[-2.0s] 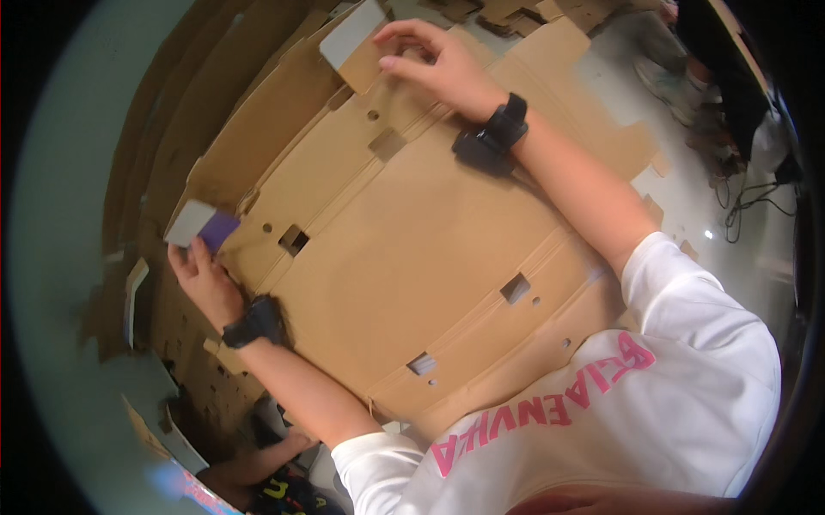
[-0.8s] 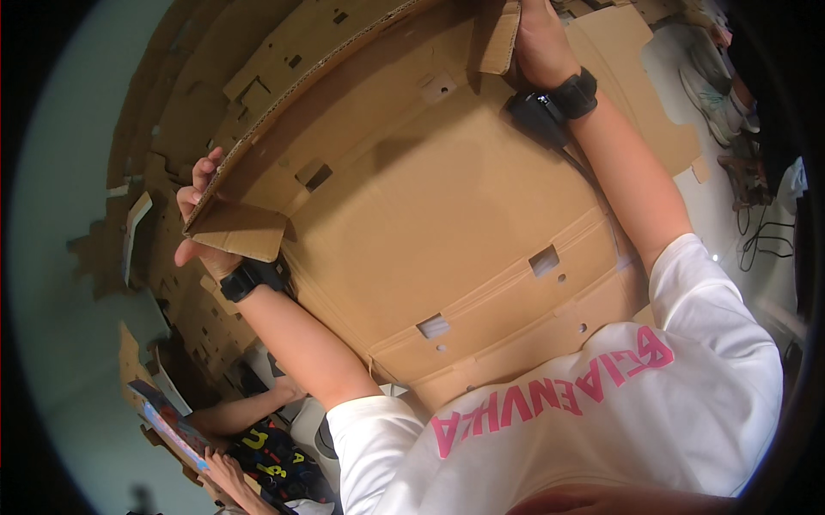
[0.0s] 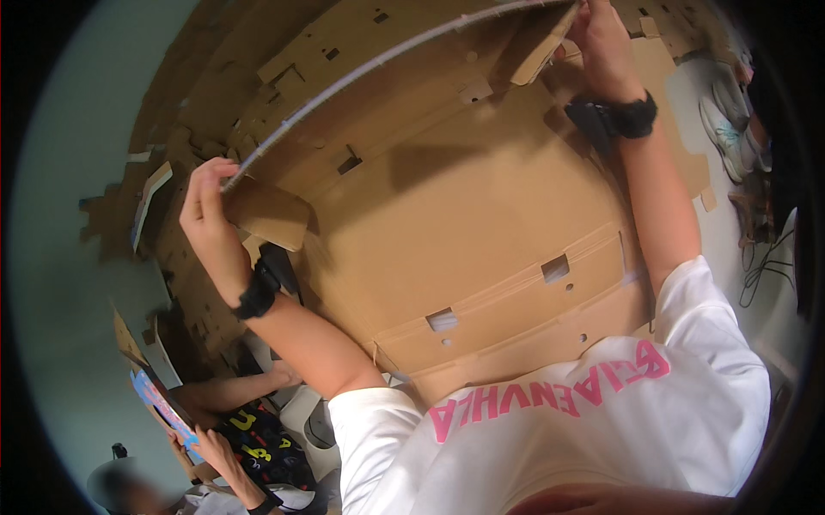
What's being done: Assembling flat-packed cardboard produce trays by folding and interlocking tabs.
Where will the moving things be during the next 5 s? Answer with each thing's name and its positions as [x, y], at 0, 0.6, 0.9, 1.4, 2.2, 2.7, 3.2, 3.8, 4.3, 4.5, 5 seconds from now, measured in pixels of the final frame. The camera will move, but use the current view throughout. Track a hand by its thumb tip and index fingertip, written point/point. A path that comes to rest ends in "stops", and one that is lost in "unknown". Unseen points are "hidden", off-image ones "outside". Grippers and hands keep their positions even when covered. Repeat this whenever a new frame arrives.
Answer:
die-cut cardboard tray blank: [451, 206] [467, 230] [465, 221] [456, 210] [453, 199] [457, 197] [448, 202] [448, 207] [454, 204] stops
left hand: [199, 178]/[229, 171] [322, 241]/[277, 215] [270, 255]/[271, 219] [292, 311]/[249, 314] [361, 383]/[326, 343] [351, 356]/[328, 333] [326, 335]/[328, 331] [328, 337]/[327, 334] [358, 341]/[331, 325] [372, 336]/[325, 311] [320, 216]/[291, 169]
right hand: outside [572, 113]/[558, 81] [583, 103]/[565, 85] [688, 154]/[704, 127] [726, 185]/[721, 156] [731, 176]/[713, 148] [678, 253]/[665, 172] [637, 200]/[647, 172] [632, 211]/[647, 186] [615, 224]/[635, 196] [616, 216]/[634, 206]

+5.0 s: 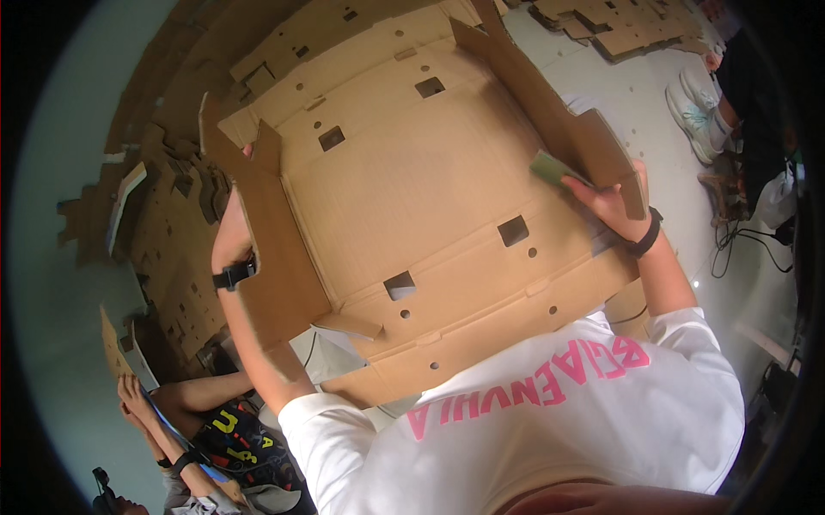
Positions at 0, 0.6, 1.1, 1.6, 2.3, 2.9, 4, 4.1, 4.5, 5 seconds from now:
left hand: [283, 191]/[259, 152] [256, 177]/[269, 170] [255, 177]/[266, 172] [258, 225]/[239, 188] [330, 305]/[288, 287] [323, 292]/[294, 276] [264, 241]/[235, 214] [268, 224]/[230, 191] [271, 224]/[252, 172] [280, 193]/[262, 143]
right hand: [569, 177]/[585, 165] [602, 132]/[574, 95] [491, 28]/[460, 49] [500, 47]/[488, 37] [569, 174]/[547, 117] [564, 128]/[501, 21] [515, 99]/[457, 33] stops

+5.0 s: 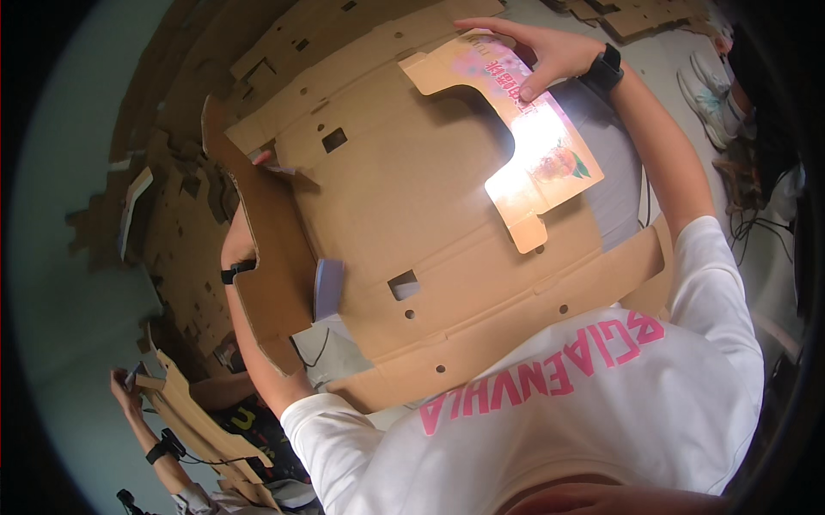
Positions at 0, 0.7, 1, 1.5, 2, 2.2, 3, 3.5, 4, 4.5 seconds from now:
die-cut cardboard tray blank: [412, 184] [425, 182] [436, 172] [469, 146] [533, 21] [472, 65] [492, 9] outside outside outside
left hand: [291, 202]/[270, 152] [301, 241]/[279, 186] [303, 238]/[288, 185] [284, 275]/[255, 257] [252, 225]/[275, 203] [290, 216]/[307, 194] [319, 208]/[339, 197] [360, 114]/[387, 102] [355, 149]/[377, 122] [405, 163]/[410, 146]
right hand: [523, 103]/[457, 28] [515, 99]/[471, 63] [512, 98]/[473, 68] [574, 194]/[563, 74] [667, 34]/[631, 25] [695, 193]/[680, 219] [609, 163]/[601, 132] [559, 56]/[546, 38] outside outside

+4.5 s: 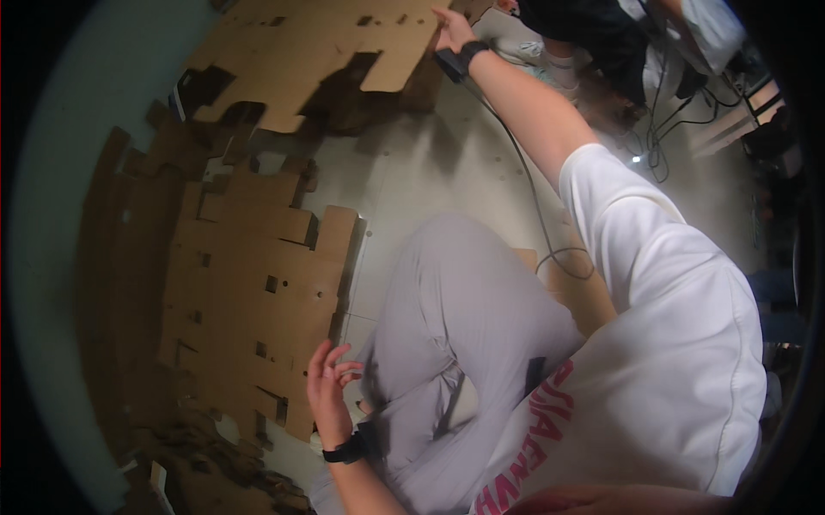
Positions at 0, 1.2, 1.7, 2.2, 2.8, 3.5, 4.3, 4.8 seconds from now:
die-cut cardboard tray blank: [303, 39] [350, 59] [348, 129] stops
die-cut cardboard tray blank: [235, 299] [235, 299] [235, 299] [230, 285] [236, 291] [238, 284] [238, 278] [237, 286]
left hand: [328, 363]/[326, 340] [344, 354]/[345, 344] [207, 407]/[208, 405] [265, 388]/[274, 399] [266, 366]/[271, 369] [298, 350]/[294, 345] [268, 372]/[261, 373] [265, 346]/[237, 338]
right hand: [430, 6]/[415, 9] [429, 85]/[442, 78] [276, 178]/[285, 181] [323, 205]/[331, 195] [294, 233]/[310, 211] [324, 256]/[313, 248] [322, 213]/[325, 199] [275, 204]/[288, 200]

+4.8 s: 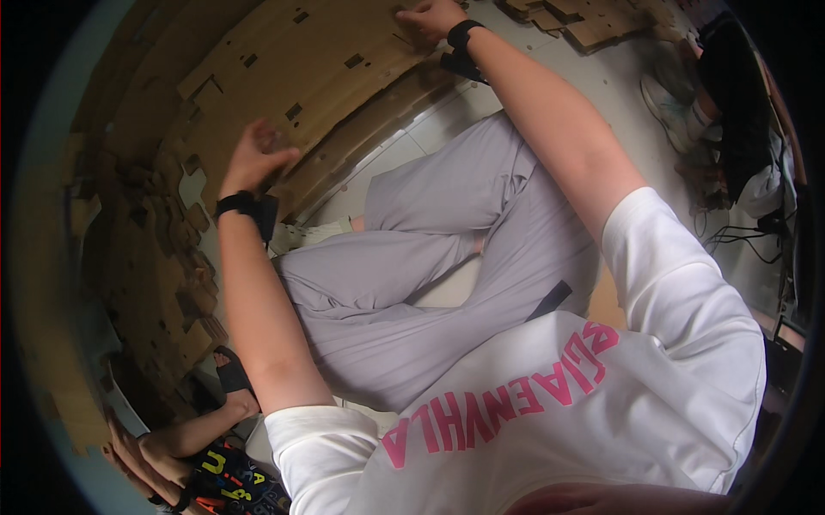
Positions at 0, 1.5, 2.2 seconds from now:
left hand: [283, 141]/[254, 120] [295, 162]/[268, 155] [128, 187]/[125, 182]
right hand: [405, 13]/[416, 21] [384, 29]/[406, 40] outside

